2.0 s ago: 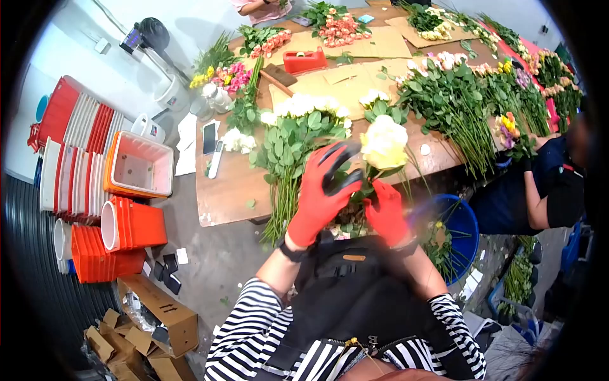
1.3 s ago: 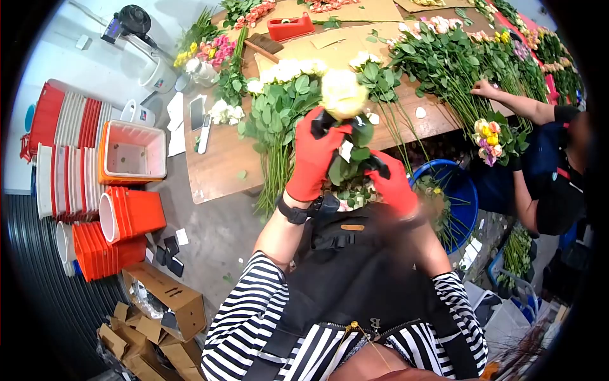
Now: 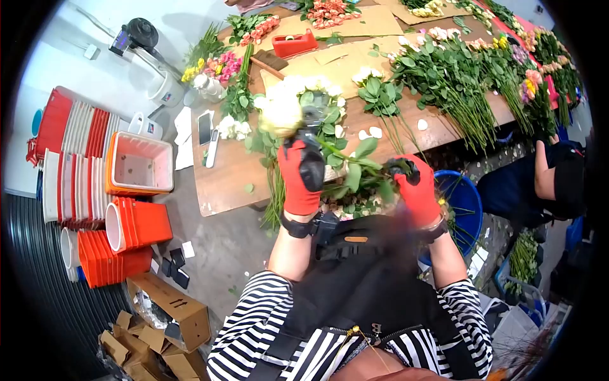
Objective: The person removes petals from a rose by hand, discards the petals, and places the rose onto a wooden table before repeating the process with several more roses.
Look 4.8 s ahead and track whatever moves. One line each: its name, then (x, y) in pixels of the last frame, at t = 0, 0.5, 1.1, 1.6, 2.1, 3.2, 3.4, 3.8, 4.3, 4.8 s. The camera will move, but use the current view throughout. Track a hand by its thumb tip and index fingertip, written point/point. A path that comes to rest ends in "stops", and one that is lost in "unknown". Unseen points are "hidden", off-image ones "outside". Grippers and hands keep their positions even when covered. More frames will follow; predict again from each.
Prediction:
cream rose with leafy stem: (319, 143) (335, 142) hidden hidden hidden hidden hidden hidden (390, 228) (373, 207)
left hand: (308, 150)/(307, 141) (329, 153)/(323, 133) (297, 178)/(309, 171) (323, 226)/(328, 223) (346, 236)/(344, 232) (345, 249)/(343, 239) (347, 244)/(344, 233) (348, 245)/(345, 236) (361, 223)/(371, 223) (366, 203)/(361, 192)
right hand: (393, 178)/(396, 161) (383, 135)/(376, 112) (442, 179)/(436, 168) (398, 231)/(403, 227) (374, 227)/(383, 223) (369, 212)/(374, 204) (369, 211)/(371, 205) (373, 204)/(371, 199) (415, 233)/(418, 227) (424, 242)/(422, 236)

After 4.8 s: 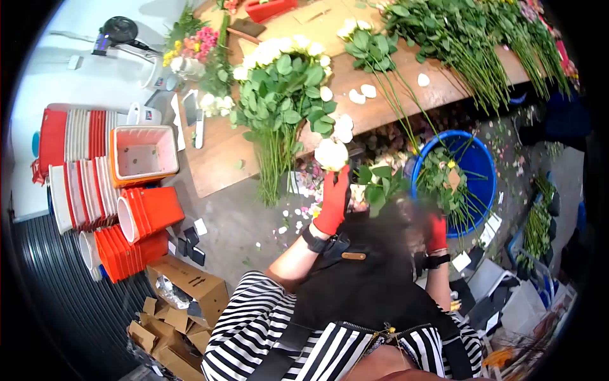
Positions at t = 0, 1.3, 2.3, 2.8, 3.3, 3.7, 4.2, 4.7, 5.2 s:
cream rose with leafy stem: (366, 179) (327, 117) (309, 113) (365, 127) (358, 123) (351, 122) (361, 120) stops
left hand: (352, 179)/(346, 165) (297, 135)/(300, 119) (258, 113)/(263, 93) (340, 170)/(333, 143) (327, 152)/(325, 129) (326, 146)/(317, 119) (337, 150)/(331, 127) (337, 152)/(320, 125) (328, 146)/(314, 126)
right hand: (428, 215)/(427, 208) (352, 162)/(348, 97) (363, 184)/(369, 143) (346, 164)/(359, 108) (358, 149)/(370, 114) (394, 129)/(406, 93) (377, 129)/(383, 105) (346, 147)/(362, 112) (377, 129)/(386, 97)

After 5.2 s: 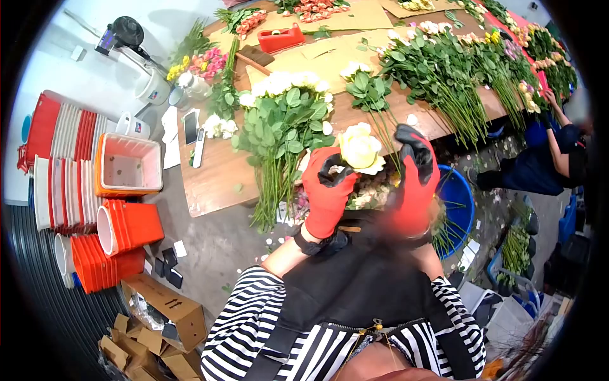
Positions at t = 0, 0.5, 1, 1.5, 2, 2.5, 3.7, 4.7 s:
cream rose with leafy stem: (361, 156) (357, 153) (361, 157) (361, 156) (363, 156) (347, 150) (376, 94) hidden
left hand: (352, 171)/(342, 155) (357, 173)/(347, 151) (347, 174)/(343, 152) (351, 177)/(343, 156) (354, 179)/(343, 155) (338, 168)/(339, 153) (273, 185)/(258, 177) (295, 167)/(301, 159)
right hand: (397, 158)/(404, 136) (375, 186)/(387, 168) (394, 169)/(398, 130) (395, 155)/(395, 136) (379, 163)/(393, 139) (428, 154)/(411, 137) (403, 154)/(413, 143) (307, 121)/(302, 117)

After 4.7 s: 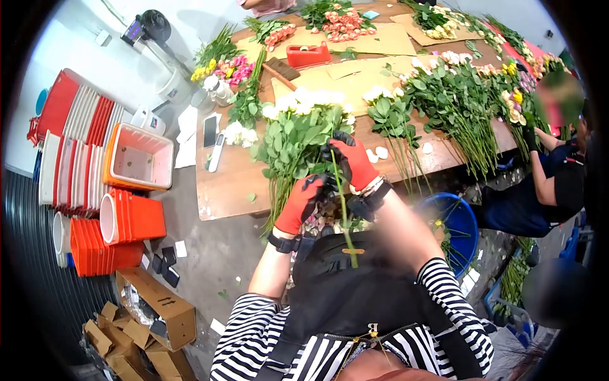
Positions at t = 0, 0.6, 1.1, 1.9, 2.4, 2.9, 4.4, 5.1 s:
pale yellow rose with leafy stem: (333, 157) (390, 138) (373, 152) (393, 189) (384, 184) (395, 189) (392, 179) (385, 176)
left hand: (317, 185)/(322, 177) (321, 162)/(313, 153) (352, 151)/(357, 140) (386, 207)/(375, 180) (375, 203)/(367, 182) (388, 208)/(378, 184) (385, 199)/(374, 178) (380, 194)/(368, 173)
right hand: (333, 142)/(329, 137) (392, 193)/(399, 172) (393, 225)/(395, 214) (404, 202)/(420, 180) (439, 186)/(429, 173) (406, 201)/(422, 183) (402, 190)/(416, 173) (405, 196)/(427, 166)

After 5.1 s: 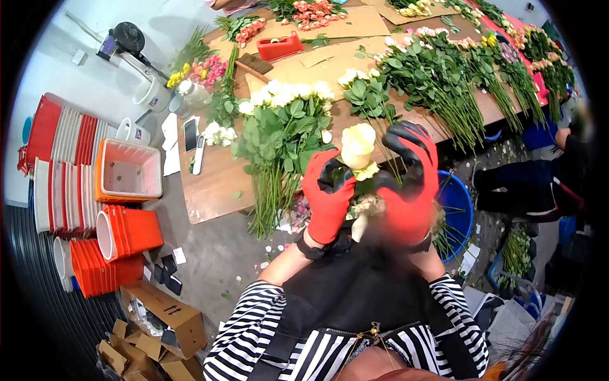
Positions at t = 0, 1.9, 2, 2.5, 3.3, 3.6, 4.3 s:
pale yellow rose with leafy stem: (359, 157) (327, 107) (372, 108) (371, 99) hidden hidden hidden
large cream rose with leafy stem: hidden hidden hidden hidden (369, 92) (400, 96) (348, 161)
left hand: (354, 177)/(339, 156) (282, 132)/(278, 119) (294, 152)/(283, 139) (295, 179)/(290, 169) (332, 192)/(311, 166) (316, 165)/(308, 152) (345, 181)/(341, 157)
right hand: (375, 175)/(394, 141) (387, 183)/(386, 168) (396, 170)/(399, 156) (380, 167)/(388, 153) (337, 131)/(340, 126) (384, 151)/(391, 135) (397, 189)/(403, 155)

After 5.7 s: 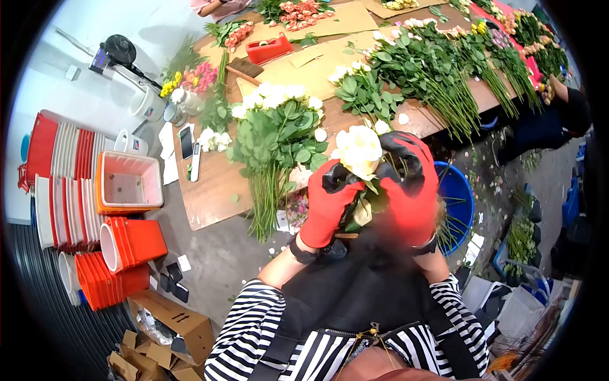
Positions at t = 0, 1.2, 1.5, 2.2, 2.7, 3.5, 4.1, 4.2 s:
large cream rose with leafy stem: (360, 162) (339, 151) (358, 157) (353, 156) (341, 155) (306, 141) (367, 97) (369, 96)
small cream rosebud with stem: (381, 130) (381, 130) (381, 130) (381, 130) (381, 130) (381, 130) (362, 150) (362, 151)
left hand: (355, 185)/(347, 161) (336, 172)/(334, 149) (353, 173)/(335, 158) (351, 175)/(328, 153) (341, 173)/(321, 156) (300, 152)/(290, 134) (330, 187)/(319, 177) (333, 198)/(318, 188)
right hand: (382, 177)/(396, 146) (407, 159)/(406, 134) (372, 178)/(390, 147) (370, 165)/(383, 134) (408, 168)/(394, 141) (377, 186)/(383, 144) (398, 158)/(400, 145) (395, 144)/(400, 133)

